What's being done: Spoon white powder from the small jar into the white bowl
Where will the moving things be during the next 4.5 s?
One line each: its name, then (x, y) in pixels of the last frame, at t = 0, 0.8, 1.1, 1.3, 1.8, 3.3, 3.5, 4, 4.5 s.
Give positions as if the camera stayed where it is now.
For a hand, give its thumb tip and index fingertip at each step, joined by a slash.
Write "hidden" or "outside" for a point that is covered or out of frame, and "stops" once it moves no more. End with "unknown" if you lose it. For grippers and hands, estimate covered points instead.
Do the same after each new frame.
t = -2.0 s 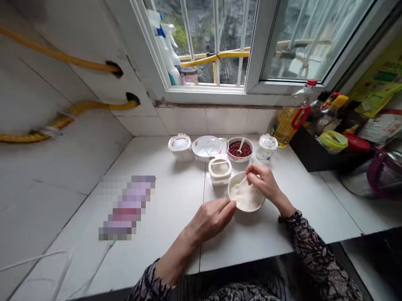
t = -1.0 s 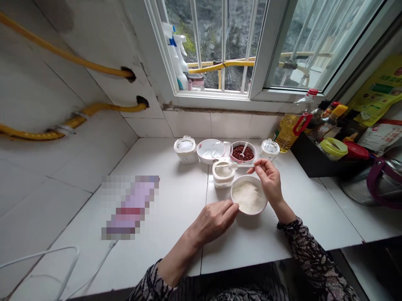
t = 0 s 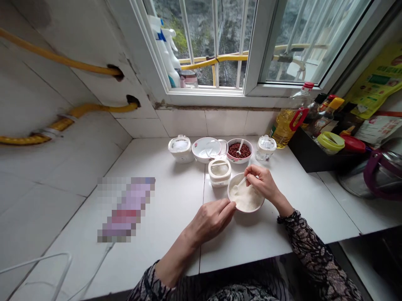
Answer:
small white plastic spoon: (242, 182) (237, 167) (230, 168) (231, 168) (241, 185) (229, 167) (233, 167) (240, 183) (244, 180)
right hand: (248, 176)/(245, 179) (250, 164)/(249, 164) (241, 170)/(238, 171) (245, 171)/(238, 175) (249, 177)/(245, 181) (242, 169)/(238, 172) (247, 170)/(242, 173) (246, 177)/(243, 180) (254, 170)/(251, 171)

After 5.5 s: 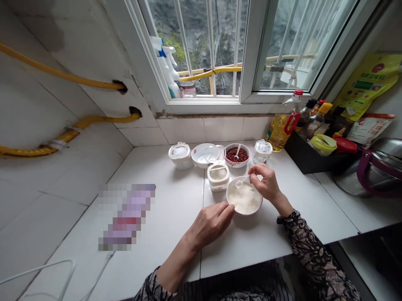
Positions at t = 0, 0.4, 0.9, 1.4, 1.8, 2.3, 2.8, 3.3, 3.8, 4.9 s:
small white plastic spoon: (244, 180) (240, 184) (241, 183) (234, 166) (236, 172) (239, 187) (240, 185) (238, 174) (233, 171) (240, 184)
right hand: (251, 174)/(248, 177) (247, 178)/(245, 180) (251, 173)/(249, 174) (248, 166)/(246, 166) (250, 171)/(246, 172) (245, 181)/(242, 183) (249, 176)/(246, 178) (249, 168)/(248, 169) (246, 171)/(243, 172) (249, 175)/(248, 175)

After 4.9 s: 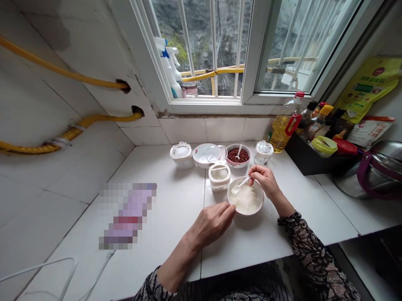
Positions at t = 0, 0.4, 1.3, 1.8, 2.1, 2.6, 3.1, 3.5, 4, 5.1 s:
small white plastic spoon: (241, 185) (239, 179) (240, 189) (240, 187) (241, 185) (238, 176) (231, 173) (239, 190) (241, 187) (234, 169)
right hand: (251, 175)/(249, 176) (251, 171)/(249, 172) (247, 181)/(243, 184) (249, 180)/(246, 182) (250, 177)/(247, 178) (250, 170)/(250, 170) (243, 174)/(238, 177) (246, 182)/(243, 186) (249, 180)/(246, 181) (247, 170)/(247, 170)

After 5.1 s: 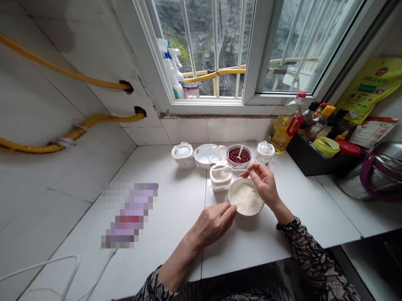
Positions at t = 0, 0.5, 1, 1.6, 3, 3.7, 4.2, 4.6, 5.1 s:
small white plastic spoon: (236, 170) (239, 177) (239, 190) (244, 183) (245, 189) (244, 178) (229, 172) (248, 183) (247, 189)
right hand: (248, 170)/(248, 170) (252, 175)/(248, 177) (246, 183)/(242, 187) (254, 176)/(251, 177) (252, 181)/(248, 185) (254, 170)/(253, 171) (243, 175)/(235, 176) (258, 176)/(253, 180) (253, 181)/(250, 185)

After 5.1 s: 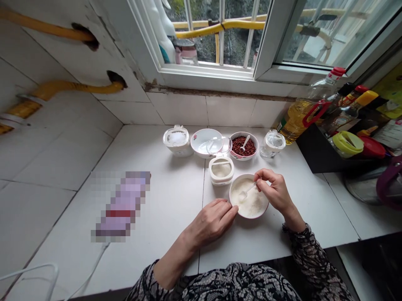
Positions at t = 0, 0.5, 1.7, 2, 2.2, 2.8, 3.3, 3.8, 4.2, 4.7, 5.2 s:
small white plastic spoon: (251, 189) (245, 190) (238, 170) (248, 186) (244, 189) (248, 183) (229, 176) (243, 187) (246, 185) (248, 180) (229, 173)
right hand: (259, 181)/(255, 185) (255, 183)/(250, 187) (255, 176)/(248, 177) (258, 179)/(253, 184) (253, 183)/(248, 187) (262, 173)/(259, 175) (246, 181)/(235, 182) (252, 183)/(247, 187) (258, 177)/(254, 180) (260, 172)/(258, 173) (245, 178)/(235, 180)

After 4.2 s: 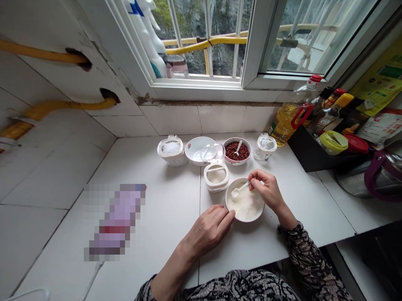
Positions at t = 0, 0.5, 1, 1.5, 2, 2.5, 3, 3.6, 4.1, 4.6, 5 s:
small white plastic spoon: (241, 188) (243, 183) (223, 178) (240, 189) (240, 194) (242, 189) (223, 179) (239, 193) (242, 189) (229, 174) (244, 186)
right hand: (252, 180)/(248, 183) (254, 174)/(252, 176) (239, 182)/(230, 185) (248, 184)/(243, 188) (249, 184)/(245, 189) (253, 178)/(251, 180) (239, 184)/(229, 185) (248, 188)/(243, 192) (253, 180)/(250, 182) (244, 178)/(238, 176) (255, 180)/(249, 185)

